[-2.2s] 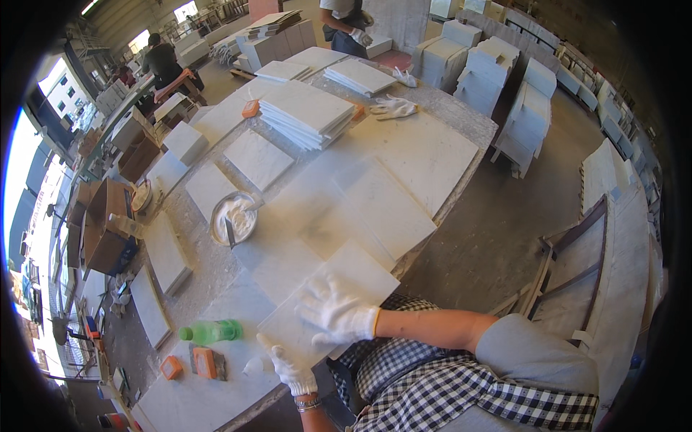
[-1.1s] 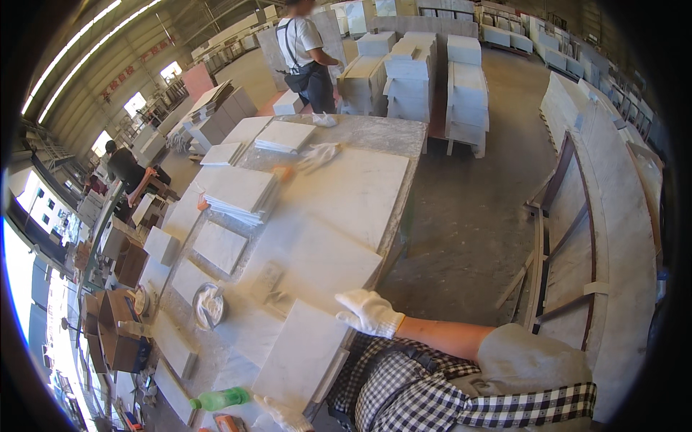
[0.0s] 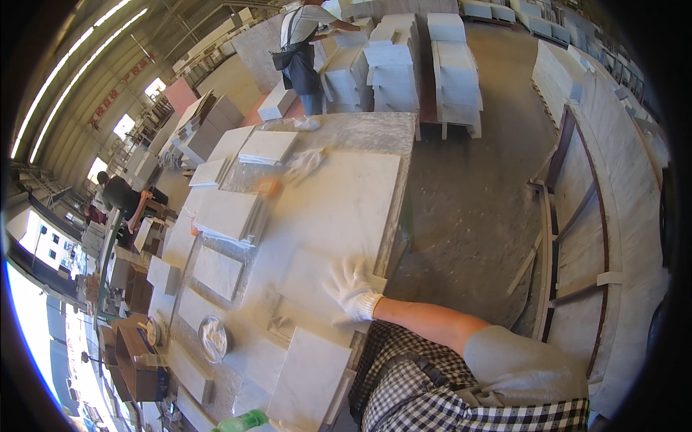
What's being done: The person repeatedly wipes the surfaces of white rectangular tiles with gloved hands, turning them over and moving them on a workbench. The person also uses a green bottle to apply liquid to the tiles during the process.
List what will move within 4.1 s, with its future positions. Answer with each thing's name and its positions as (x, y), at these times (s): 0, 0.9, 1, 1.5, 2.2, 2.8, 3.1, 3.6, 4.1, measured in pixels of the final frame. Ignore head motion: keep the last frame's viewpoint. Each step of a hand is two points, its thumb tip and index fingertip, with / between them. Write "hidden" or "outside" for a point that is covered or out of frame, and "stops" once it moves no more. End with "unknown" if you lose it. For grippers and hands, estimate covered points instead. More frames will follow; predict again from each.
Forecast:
white rectangular marble tile: hidden (296, 358) (296, 358) (296, 358) (296, 358) (296, 358) (296, 358) (310, 386) (297, 368)
right hand: (338, 323)/(325, 281) (330, 228)/(327, 201) (303, 306)/(289, 291) (379, 168)/(393, 144) (378, 179)/(379, 154) (382, 216)/(373, 195) (373, 205)/(365, 188) (321, 190)/(317, 179) (358, 250)/(352, 251)

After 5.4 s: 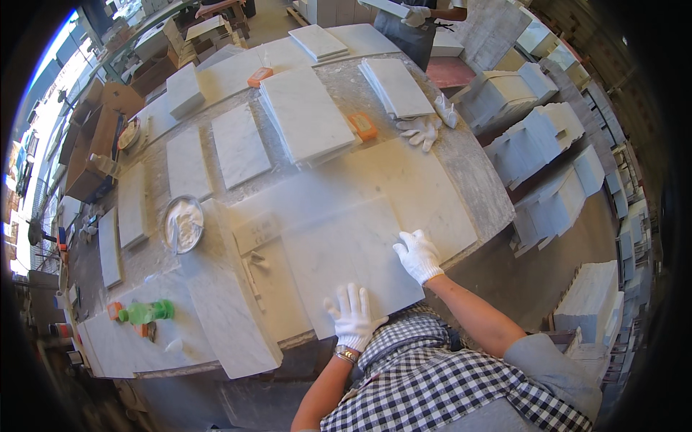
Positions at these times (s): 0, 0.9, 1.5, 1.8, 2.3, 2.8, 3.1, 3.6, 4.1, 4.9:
white rectangular marble tile: (306, 112) (306, 112) (306, 107) (319, 104) (432, 224) (425, 235) stops
left hand: (385, 321)/(360, 291) (331, 239)/(318, 234) (282, 152)/(295, 160) (319, 145)/(322, 153) (406, 303)/(395, 287) (409, 312)/(392, 279) (409, 311)/(394, 278) (419, 306)/(417, 276) (419, 303)/(419, 282) (428, 317)/(424, 312)
right hand: (396, 248)/(403, 239) (401, 224)/(395, 225) (354, 136)/(344, 144) (363, 120)/(343, 123) (446, 217)/(451, 231) (438, 224)/(446, 237) (439, 233)/(448, 237) (436, 238)/(447, 225) (411, 248)/(415, 226) (400, 248)/(388, 231)

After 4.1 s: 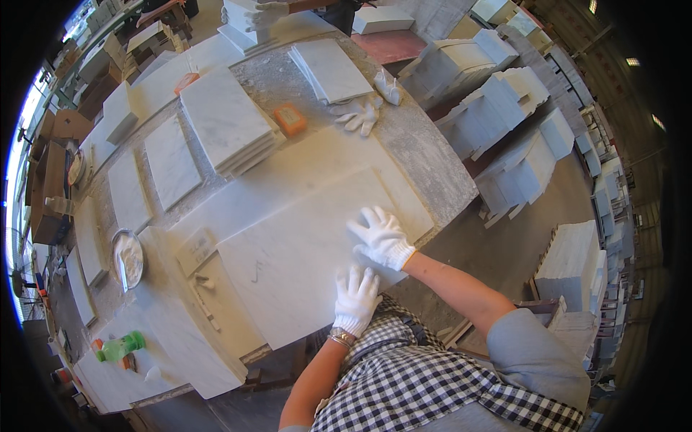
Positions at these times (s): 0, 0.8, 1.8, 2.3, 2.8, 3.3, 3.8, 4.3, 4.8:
left hand: (379, 298)/(375, 277) (388, 315)/(383, 310) (382, 301)/(383, 310) (377, 303)/(386, 302) (376, 305)/(382, 298) (386, 307)/(385, 297) (356, 319)/(355, 316) (211, 278)/(210, 286) (352, 262)/(342, 260)
right hand: (361, 242)/(363, 218) (348, 244)/(334, 228) (365, 202)/(361, 185) (397, 239)/(396, 228) (370, 242)/(362, 217) (366, 235)/(359, 213) (366, 236)/(360, 211) (369, 233)/(362, 210) (349, 261)/(342, 250)

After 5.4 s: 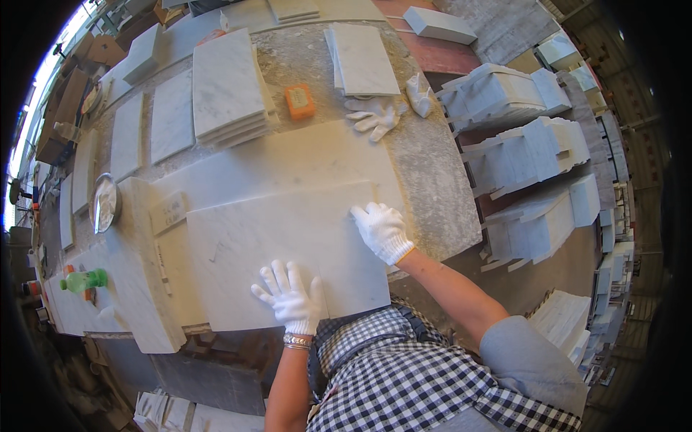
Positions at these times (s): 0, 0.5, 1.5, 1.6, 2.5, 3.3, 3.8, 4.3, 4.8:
white rectangular marble tile: (351, 248) (351, 248) (351, 248) (351, 248) (351, 248) (351, 248) (353, 244) (351, 251) (421, 225)
left hand: (315, 282)/(290, 265) (314, 282)/(289, 266) (317, 281)/(291, 265) (317, 281)/(292, 265) (317, 281)/(291, 264) (317, 298)/(310, 280) (194, 276)/(178, 267) (259, 327)/(267, 328) (276, 324)/(285, 317)
right hand: (362, 226)/(358, 221) (361, 231)/(358, 226) (363, 232)/(358, 225) (363, 231)/(357, 223) (368, 227)/(362, 223) (326, 300)/(320, 292) (389, 285)/(395, 281) (371, 272)/(370, 278) (437, 249)/(431, 258)

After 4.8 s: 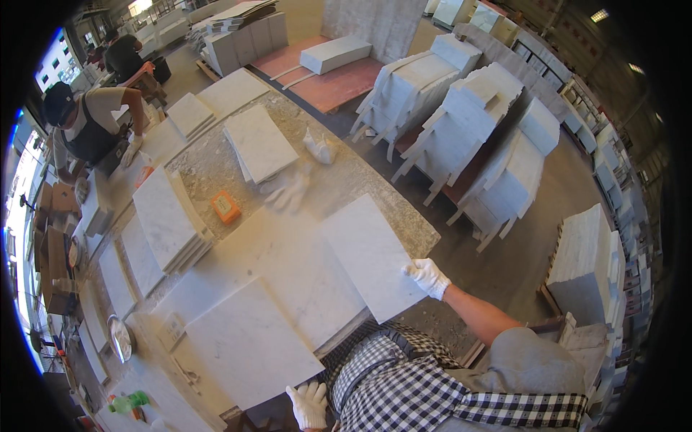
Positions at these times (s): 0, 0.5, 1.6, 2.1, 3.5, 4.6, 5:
white rectangular marble tile: (275, 329) (266, 335) (383, 246) (385, 234) stops
white rectangular marble tile: (375, 256) (391, 242) hidden hidden hidden hidden hidden
white marble tile with grey veins: (165, 216) (165, 216) (165, 216) (165, 216) (184, 236) (274, 330) (270, 334)
left hand: (297, 389)/(304, 380) (317, 384)/(311, 373) (285, 386)/(303, 378) (269, 352)/(283, 345) (219, 300)/(214, 293) (286, 387)/(295, 379) (290, 402)/(294, 402)
right hand: (400, 268)/(403, 277) (414, 250)/(434, 252) (399, 250)/(393, 246) (410, 224)/(424, 230) (222, 249)/(226, 244) (277, 308)/(294, 306) (280, 316)/(299, 301)

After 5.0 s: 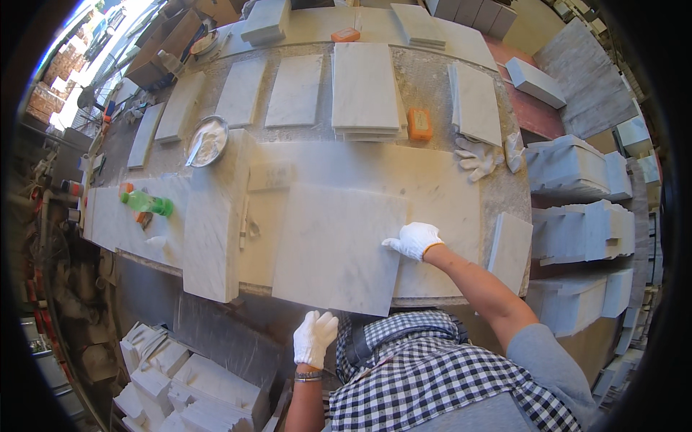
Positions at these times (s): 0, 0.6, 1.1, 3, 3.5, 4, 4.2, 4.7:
white rectangular marble tile: (364, 86) (364, 86) (364, 86) (420, 255) (410, 266) (407, 267) (407, 266) (416, 272)
left hand: (322, 321)/(324, 323) (303, 308)/(312, 315) (299, 249)/(302, 244) (388, 301)/(387, 291) (369, 313)/(367, 327) (373, 310)/(369, 323) (376, 319)/(376, 319) (381, 325)/(385, 327)
right hand: (385, 245)/(404, 245) (382, 246)/(404, 261) (403, 173)/(410, 176) (444, 250)/(440, 255) (434, 254)/(429, 259) (425, 267)/(438, 274) (434, 284)/(441, 301) (431, 288)/(426, 289)

